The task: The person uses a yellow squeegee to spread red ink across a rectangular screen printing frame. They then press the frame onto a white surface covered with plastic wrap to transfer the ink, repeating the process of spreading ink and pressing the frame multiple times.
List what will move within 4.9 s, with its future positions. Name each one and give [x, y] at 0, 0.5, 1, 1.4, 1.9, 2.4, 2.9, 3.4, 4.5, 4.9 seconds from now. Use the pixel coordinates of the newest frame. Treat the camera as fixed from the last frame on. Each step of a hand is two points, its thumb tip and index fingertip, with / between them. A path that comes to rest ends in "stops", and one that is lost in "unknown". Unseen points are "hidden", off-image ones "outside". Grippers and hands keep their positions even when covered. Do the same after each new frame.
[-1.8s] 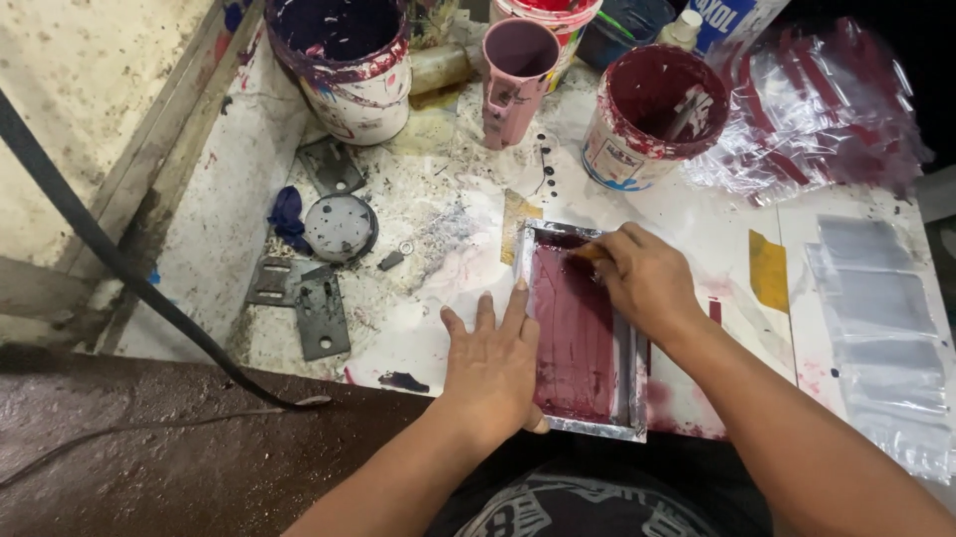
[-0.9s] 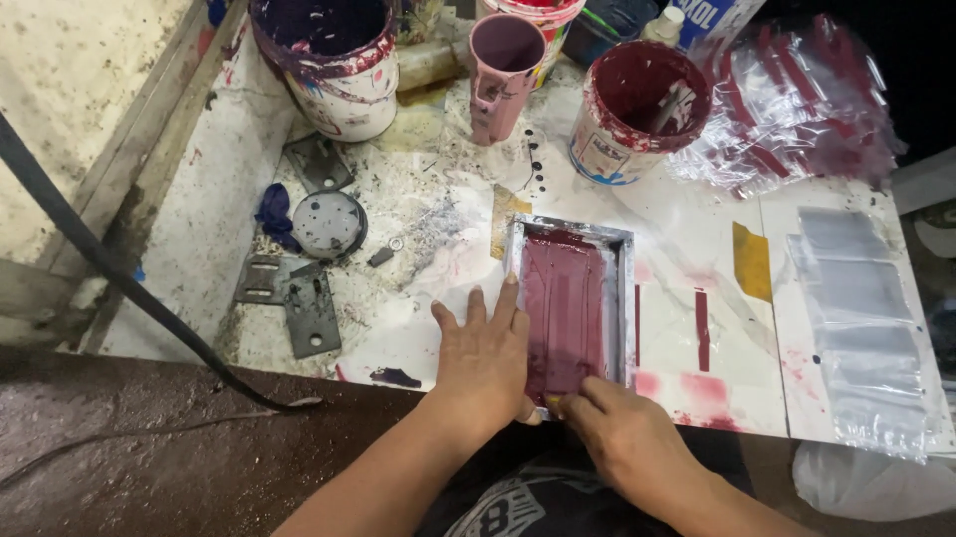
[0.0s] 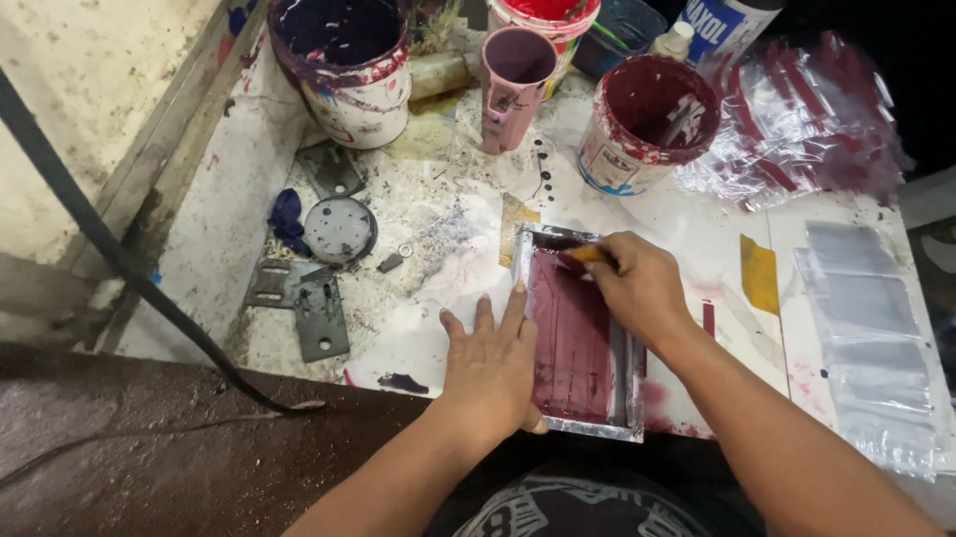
metal screen printing frame: [577, 336] [575, 337] [574, 327] [568, 329] [560, 338] [545, 343] [543, 350] [545, 344] [390, 243] [393, 247]
yellow squeegee: [584, 255] [565, 277] [568, 406] [567, 414] [566, 423] [566, 423] [566, 423] [554, 427] [367, 321] [359, 318]
clear plastic sheet with red stripes: [702, 319] [702, 319] [702, 319] [702, 319] [702, 319] [709, 316] [700, 315] [690, 323] [656, 333] [659, 334]
left hand: [539, 430]/[524, 333] [538, 430]/[524, 332] [544, 430]/[526, 321] [538, 393]/[525, 319] [528, 357]/[517, 307] [537, 334]/[502, 332] [522, 333]/[499, 338] [521, 320]/[504, 343] [329, 223]/[326, 234] [335, 224]/[324, 229]
right hand: [588, 266]/[596, 253] [575, 283]/[576, 283] [572, 425]/[575, 420] [572, 431]/[583, 430] [740, 396]/[741, 375] [773, 392]/[776, 373] [773, 387]/[775, 373] [779, 386]/[776, 374] [778, 390]/[782, 369] [779, 383]/[786, 366]

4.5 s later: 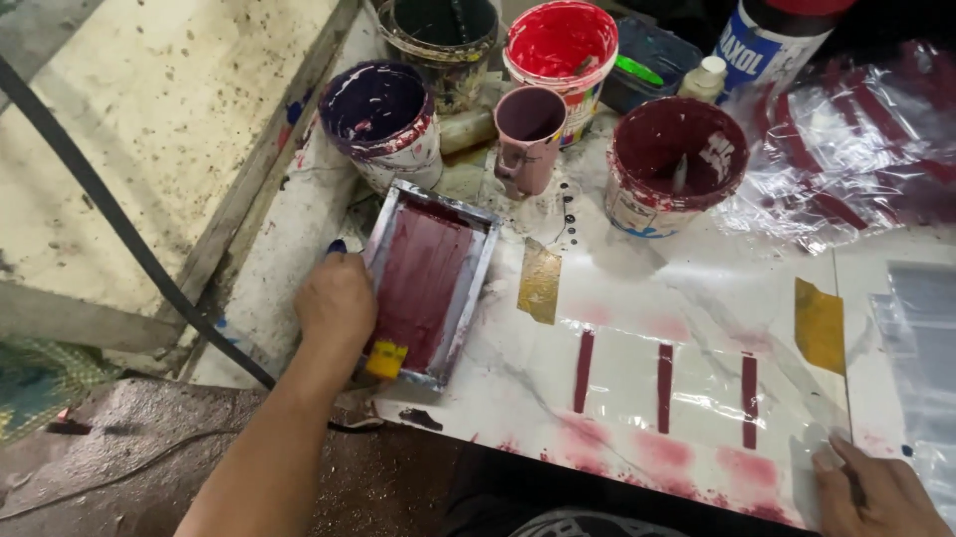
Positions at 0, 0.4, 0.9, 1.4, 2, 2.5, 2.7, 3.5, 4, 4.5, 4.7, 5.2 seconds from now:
metal screen printing frame: [423, 283] [429, 285] [406, 272] stops
clear plastic sheet with red stripes: [665, 388] [666, 389] [669, 387] [662, 387] [666, 385] [852, 299] [955, 205] [885, 115] [867, 136] stops
left hand: [359, 272]/[357, 280] [368, 271]/[360, 274] [527, 337]/[519, 314] [537, 335]/[533, 340] [542, 340]/[538, 354] [698, 277]/[709, 280] [818, 167]/[825, 171] [780, 81]/[763, 87] [899, 244]/[899, 240] [954, 376]/[934, 356] [947, 379]/[931, 364] outside
right hand: [826, 463]/[837, 438] [828, 456]/[839, 437] [836, 443]/[843, 415] [819, 421]/[816, 404] [831, 420]/[822, 410] outside outside outside outside outside outside outside

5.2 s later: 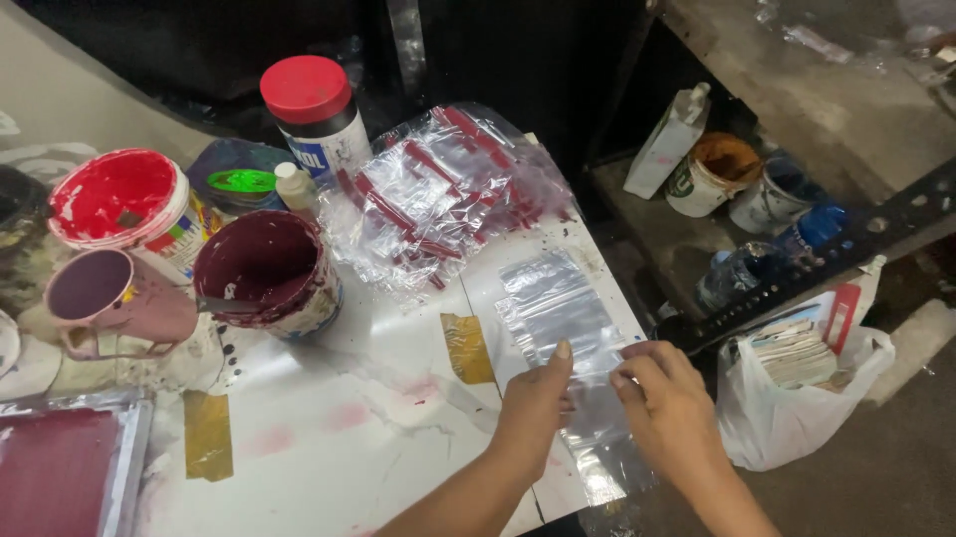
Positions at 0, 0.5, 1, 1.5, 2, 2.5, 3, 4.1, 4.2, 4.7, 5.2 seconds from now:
blank clear plastic sheet: [589, 373] [592, 386] [587, 400] [505, 428] [348, 479] [327, 494] [339, 493] [337, 488] [336, 487] [335, 491] [339, 482]
left hand: [564, 343]/[575, 374] [565, 343]/[563, 380] [535, 345]/[577, 357] [435, 340]/[439, 352] [216, 493]/[215, 472] outside/[217, 513] outside/[220, 505] outside/[267, 494] outside/[262, 496] outside/[257, 498] outside/[257, 495]
right hand: [621, 380]/[623, 379] [624, 388]/[636, 351] [634, 404]/[643, 355] [575, 482]/[584, 487] [508, 449]/[508, 440] [465, 426]/[471, 378] [481, 424]/[491, 379] [438, 496]/[443, 443] [439, 495]/[446, 440] [435, 485]/[445, 425] [441, 471]/[454, 411]

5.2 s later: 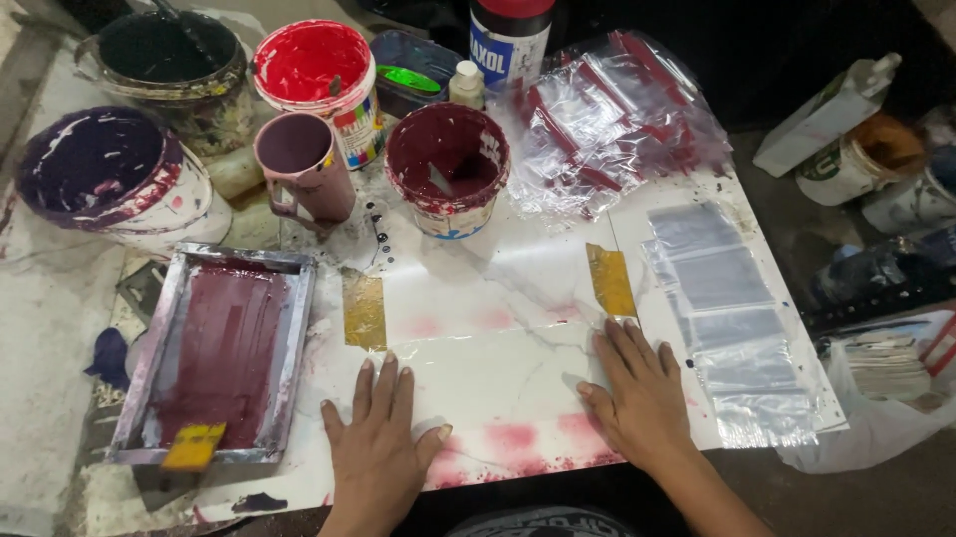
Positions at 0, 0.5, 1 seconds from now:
left hand: [444, 429]/[406, 373] [429, 418]/[401, 370] [497, 400]/[456, 342]
right hand: [585, 385]/[598, 335] [587, 381]/[603, 332] [511, 430]/[517, 355]

